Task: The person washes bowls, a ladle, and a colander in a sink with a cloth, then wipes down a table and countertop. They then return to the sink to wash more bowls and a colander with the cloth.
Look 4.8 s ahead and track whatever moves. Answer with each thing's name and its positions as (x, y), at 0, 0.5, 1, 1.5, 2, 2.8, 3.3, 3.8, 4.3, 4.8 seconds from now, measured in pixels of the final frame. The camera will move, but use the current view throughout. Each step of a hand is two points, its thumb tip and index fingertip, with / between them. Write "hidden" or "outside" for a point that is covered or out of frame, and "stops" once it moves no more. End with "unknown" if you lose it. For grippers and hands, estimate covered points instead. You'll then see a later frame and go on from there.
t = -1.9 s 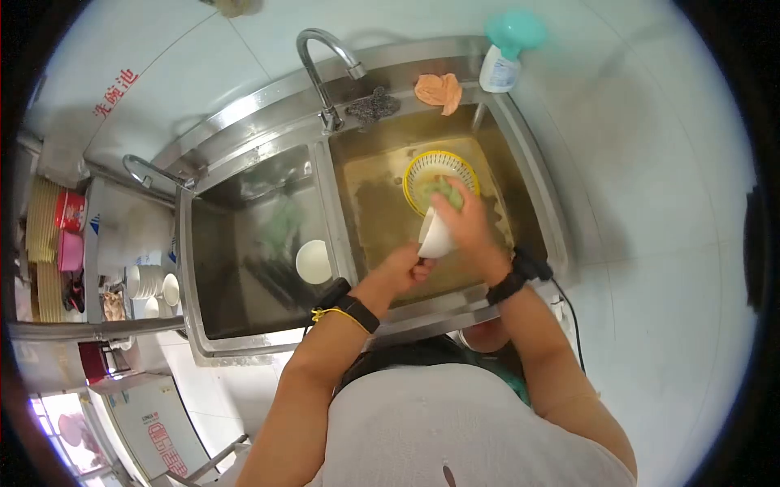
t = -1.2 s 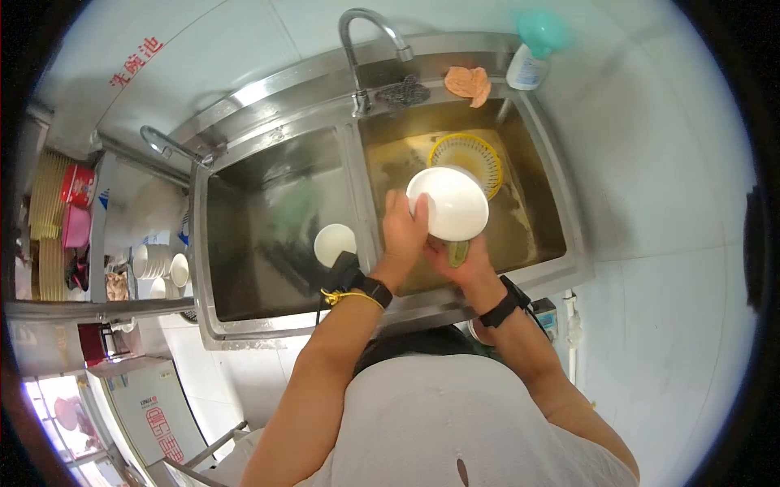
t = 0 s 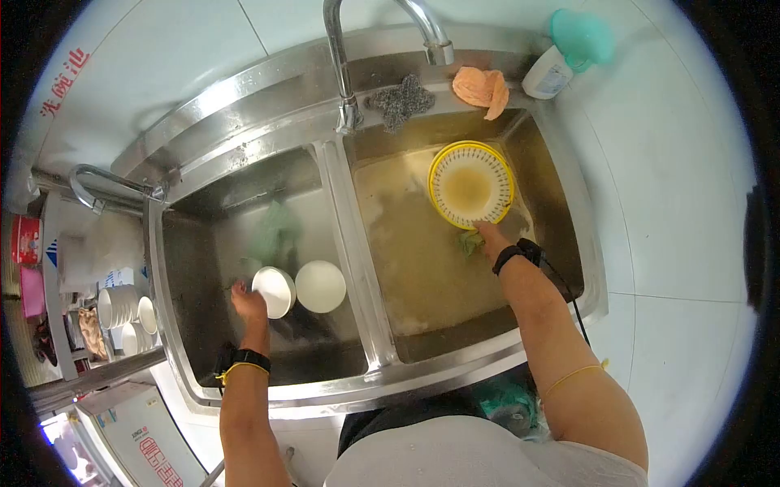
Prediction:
small white bowl: (273, 292) (249, 289) stops
green dishcloth: (470, 242) (472, 258) (473, 274) (471, 224) (478, 224) (490, 225) (473, 255) (443, 252) (465, 251) (465, 252)
large yellow-rimmed patterned bowl: (469, 187) (448, 228) (455, 227) (459, 228) (469, 241) (463, 269) (485, 283) (450, 228) (462, 225) (460, 228)
left hand: (253, 297)/(244, 285) (419, 273)/(421, 260) (455, 263)/(452, 264) (464, 258)/(460, 251) (458, 266)/(456, 253) (448, 294)/(430, 251) (447, 307)/(441, 254) (439, 298)/(407, 261) (412, 247)/(405, 242) (409, 254)/(401, 243)
right hand: (474, 217)/(478, 221) (489, 237)/(493, 234) (476, 258)/(475, 252) (470, 234)/(475, 223) (452, 269)/(442, 261) (484, 222)/(484, 213) (473, 238)/(469, 223) (467, 258)/(462, 252) (495, 242)/(487, 233) (486, 237)/(482, 228)

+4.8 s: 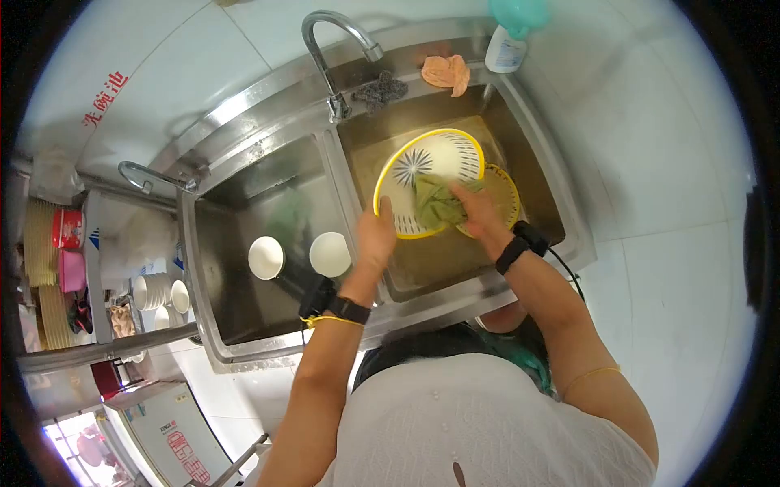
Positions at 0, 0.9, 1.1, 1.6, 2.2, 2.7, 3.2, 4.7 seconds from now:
green dishcloth: (438, 201) (445, 214) (436, 200) hidden hidden (446, 214) (406, 265) (441, 203)
large yellow-rimmed patterned bowl: (428, 180) (376, 159) (385, 158) (466, 212) (428, 205) (404, 214) (370, 211) (395, 226)
left hand: (388, 202)/(383, 198) (384, 209)/(390, 203) (404, 203)/(410, 200) (425, 245)/(430, 253) (380, 209)/(400, 194) (366, 218)/(390, 199) (315, 217)/(343, 196) (356, 208)/(376, 207)
right hand: (453, 186)/(450, 181) (453, 235)/(446, 217) (445, 229)/(446, 202) (469, 150)/(453, 145) (478, 180)/(457, 177) (429, 247)/(437, 222) (435, 267)/(423, 264) (460, 237)/(448, 234)

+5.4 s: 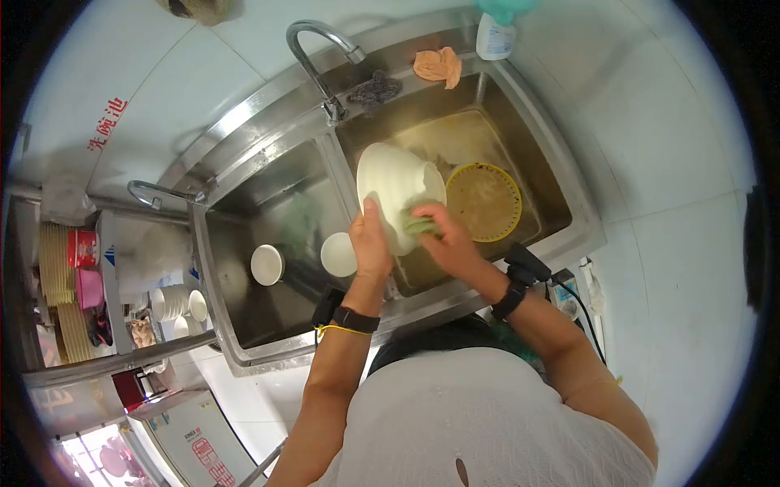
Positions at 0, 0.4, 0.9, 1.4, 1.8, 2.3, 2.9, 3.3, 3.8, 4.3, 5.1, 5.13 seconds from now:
green dishcloth: (420, 220) (472, 223) (438, 213) (468, 253) (461, 256) (468, 249) (503, 183) (456, 219) hidden hidden (460, 195) (458, 199)
large yellow-rimmed patterned bowl: (399, 195) (382, 195) (380, 195) (307, 222) (275, 217) (292, 218) stops
large yellow-rimmed patterned bowl: (483, 202) (483, 202) (483, 202) (483, 202) (483, 202) (483, 202) (478, 198) (474, 208) (467, 223) (453, 219) (441, 188) (440, 187)
left hand: (364, 201)/(384, 197) (330, 201)/(353, 192) (333, 211)/(354, 207) (244, 247)/(266, 223) (231, 241)/(248, 220) (308, 215)/(305, 210) (451, 242)/(444, 227) (462, 236)/(457, 242) (455, 238)/(447, 235) (430, 226)/(419, 206) (410, 218)/(409, 207) (410, 218)/(408, 207)
right hand: (426, 233)/(423, 216) (472, 222)/(467, 211) (434, 205)/(438, 190) (473, 259)/(469, 248) (472, 261)/(471, 248) (471, 255)/(472, 242) (500, 198)/(499, 192) (473, 225)/(462, 215) (474, 187)/(478, 183) (449, 190)/(450, 186) (477, 190)/(479, 184) (473, 196)/(475, 191)

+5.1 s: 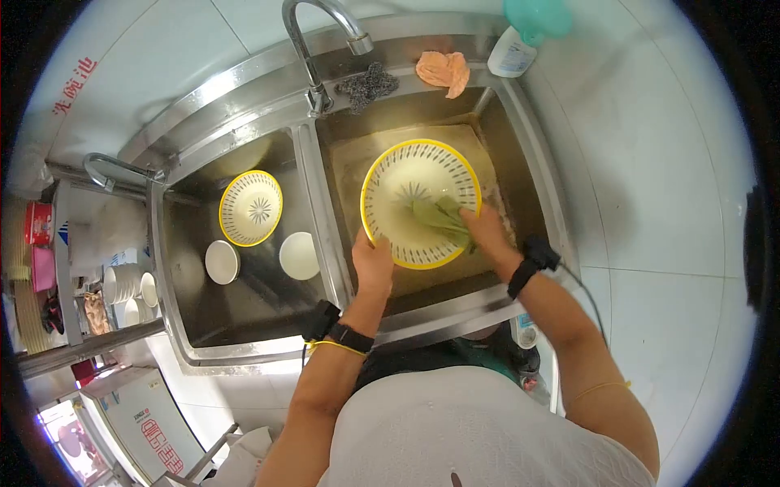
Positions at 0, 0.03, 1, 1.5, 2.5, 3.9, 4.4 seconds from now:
green dishcloth: (441, 217) (438, 220) (463, 202) (437, 255) (433, 182) hidden (458, 239)
large yellow-rimmed patterned bowl: (420, 203) (419, 202) (428, 202) (405, 187) (411, 211) (402, 191) (396, 188)
left hand: (384, 238)/(385, 225) (385, 238)/(384, 224) (380, 228)/(382, 225) (368, 230)/(366, 217) (396, 260)/(381, 223) (368, 225)/(366, 215) (396, 234)/(408, 225)
right hand: (460, 216)/(463, 208) (455, 220)/(457, 214) (475, 170)/(487, 166) (442, 243)/(446, 237) (435, 181)/(433, 168) (460, 236)/(453, 227) (463, 264)/(457, 238)

